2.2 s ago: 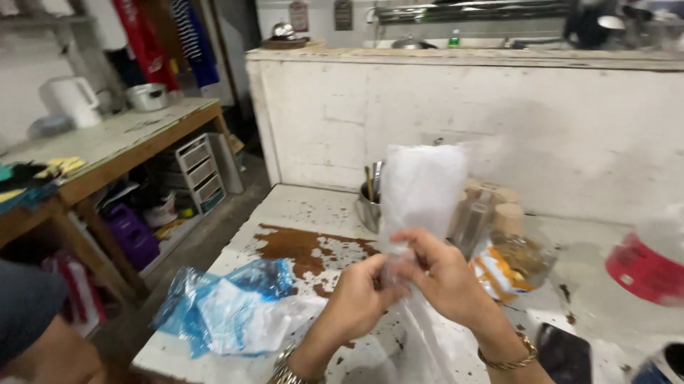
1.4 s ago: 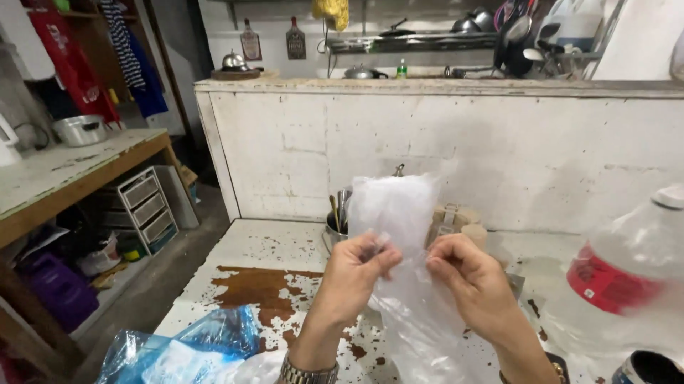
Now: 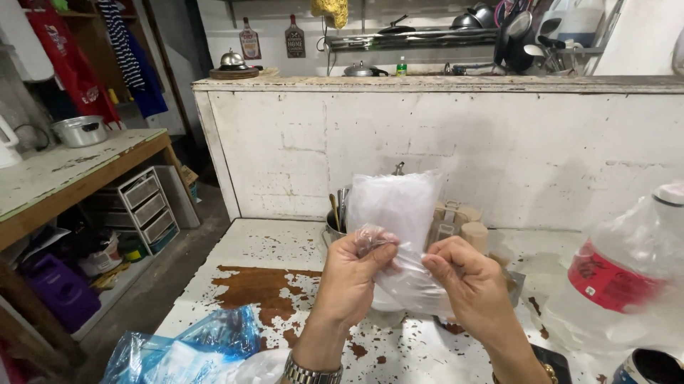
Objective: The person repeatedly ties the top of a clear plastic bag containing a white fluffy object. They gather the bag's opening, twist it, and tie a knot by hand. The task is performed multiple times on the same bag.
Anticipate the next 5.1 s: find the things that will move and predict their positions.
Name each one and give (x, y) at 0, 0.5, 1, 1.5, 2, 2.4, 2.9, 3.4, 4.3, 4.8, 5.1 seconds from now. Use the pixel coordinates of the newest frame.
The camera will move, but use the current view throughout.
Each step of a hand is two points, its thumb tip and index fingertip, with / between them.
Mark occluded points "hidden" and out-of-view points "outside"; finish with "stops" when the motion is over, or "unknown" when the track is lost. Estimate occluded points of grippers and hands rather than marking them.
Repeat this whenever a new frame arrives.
clear plastic bag: (408, 277) (414, 271) (419, 295) (408, 266) (421, 295) (416, 308) (400, 309) (391, 298) (388, 298) (392, 297) (393, 290)
left hand: (393, 247)/(393, 237) (398, 248)/(392, 244) (408, 282)/(409, 277) (347, 242)/(352, 245) (406, 288)/(400, 286) (403, 272)/(402, 274) (396, 265)/(396, 266) (401, 259)/(386, 264) (402, 265)/(401, 266) (395, 253)/(390, 259) (396, 258)/(394, 261)
right hand: (429, 260)/(424, 270) (431, 258)/(426, 255) (427, 263)/(425, 258) (478, 250)/(483, 231) (430, 265)/(429, 266) (426, 268)/(423, 265) (425, 268)/(429, 268) (423, 263)/(412, 266) (424, 263)/(416, 265) (421, 265)/(421, 292) (431, 255)/(415, 269)

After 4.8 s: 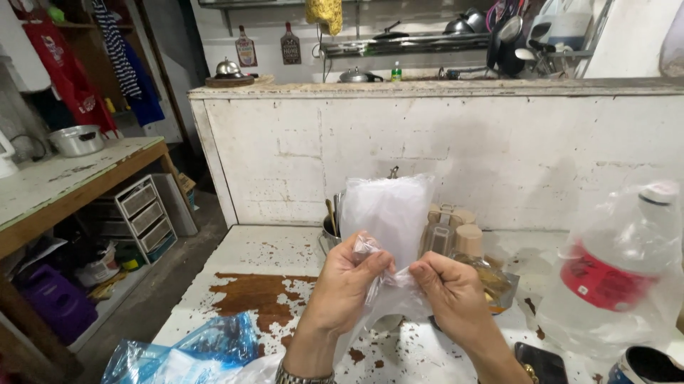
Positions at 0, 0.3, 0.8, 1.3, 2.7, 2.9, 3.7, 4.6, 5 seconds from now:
clear plastic bag: (387, 297) (388, 289) (396, 287) (388, 283) (378, 244) (384, 252) (382, 244) (382, 249) (387, 253)
left hand: (389, 253)/(384, 259) (390, 258)/(388, 261) (402, 270)/(405, 274) (388, 252)/(389, 260) (351, 265)/(356, 265) (347, 268)/(361, 289) (378, 235)/(356, 213) (356, 267)/(360, 250) (345, 272)/(345, 269)
right hand: (415, 264)/(416, 291) (425, 254)/(410, 268) (411, 268)/(408, 254) (403, 269)/(396, 282) (408, 269)/(406, 266) (415, 275)/(413, 277) (376, 226)/(397, 198) (405, 274)/(404, 262) (392, 309)/(401, 292)

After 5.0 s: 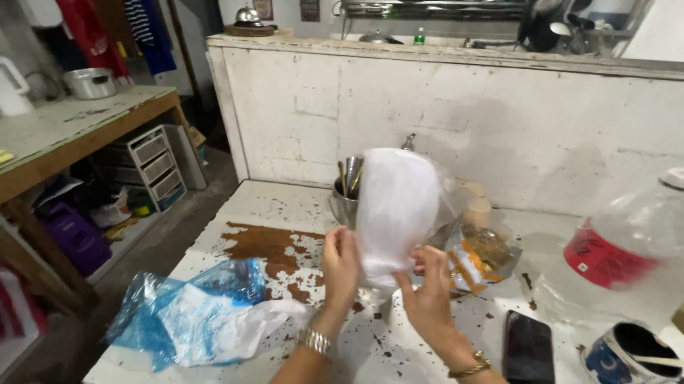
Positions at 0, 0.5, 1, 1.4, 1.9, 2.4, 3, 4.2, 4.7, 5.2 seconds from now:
clear plastic bag: (398, 215) (406, 205) (403, 188) stops
clear plastic bag: (276, 317) (276, 317) (271, 311) (271, 324) (279, 318) (275, 307) (346, 295) (404, 246) (404, 248) (409, 242)
left hand: (355, 230)/(354, 228) (358, 290)/(360, 276) (279, 319)/(263, 292) (267, 323)/(256, 301) (273, 318)/(273, 304) (253, 320)/(259, 317) (327, 338)/(283, 274) (410, 217)/(412, 210) (407, 210)/(407, 199) (390, 194)/(394, 204)
right hand: (395, 268)/(406, 254) (407, 286)/(413, 295) (288, 307)/(285, 304) (284, 313)/(288, 321) (286, 308)/(288, 314) (293, 289)/(282, 300) (376, 283)/(384, 291) (447, 222)/(446, 230) (445, 221)/(436, 225) (454, 218)/(450, 222)

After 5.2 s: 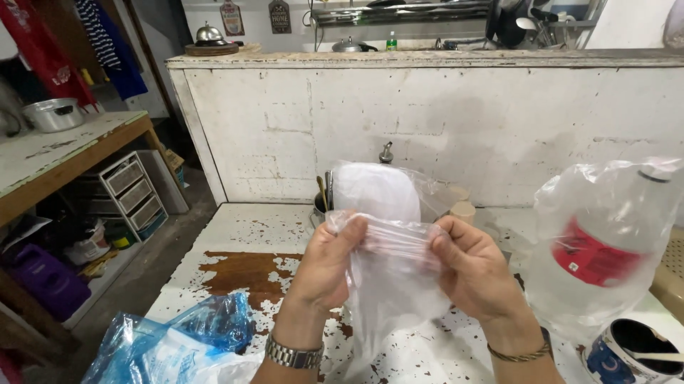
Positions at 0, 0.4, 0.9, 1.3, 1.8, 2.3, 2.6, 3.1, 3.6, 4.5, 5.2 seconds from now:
clear plastic bag: (390, 272) (387, 278) (386, 277) (389, 281) (392, 264) (389, 272) (374, 270) (429, 315) (405, 292) (405, 312) (393, 285)
left hand: (365, 221)/(371, 231) (370, 231)/(378, 233) (393, 253)/(393, 250) (397, 282)/(388, 285) (366, 250)/(377, 247) (352, 251)/(359, 252) (348, 238)/(354, 240) (422, 288)/(416, 261) (382, 253)/(394, 254) (397, 245)/(396, 252) (380, 250)/(383, 254)
right hand: (437, 239)/(433, 243) (431, 246)/(430, 224) (416, 248)/(420, 251) (433, 233)/(432, 241) (468, 233)/(490, 199) (444, 247)/(439, 253) (434, 253)/(434, 247) (418, 251)/(416, 255) (404, 262)/(417, 224) (417, 246)/(421, 252) (420, 251)/(419, 221)

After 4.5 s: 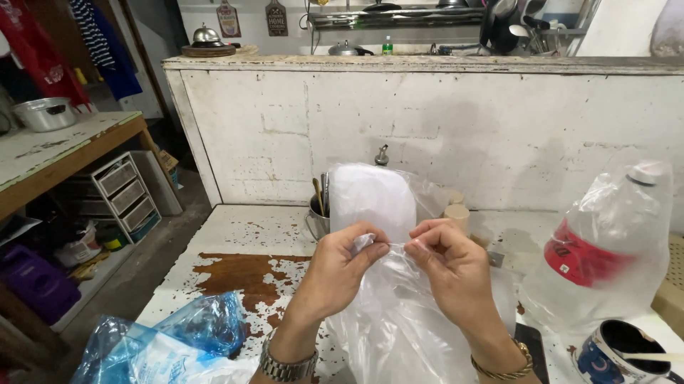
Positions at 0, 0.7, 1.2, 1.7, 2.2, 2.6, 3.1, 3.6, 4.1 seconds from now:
clear plastic bag: (398, 309) (386, 283) (380, 291) (388, 289) (384, 278) (385, 293) (339, 251) (368, 252) (368, 250)
left hand: (390, 244)/(389, 251) (373, 249)/(376, 253) (380, 252)/(382, 252) (389, 247)/(375, 267) (383, 242)/(386, 255) (388, 278)/(383, 281) (333, 192)/(332, 194) (335, 268)/(341, 286) (325, 278)/(347, 273)
right hand: (409, 245)/(414, 251) (412, 250)/(412, 220) (408, 254)/(409, 257) (409, 252)/(409, 254) (416, 241)/(405, 262) (458, 222)/(442, 245) (401, 185)/(398, 194) (395, 253)/(397, 251) (380, 308)/(381, 286)

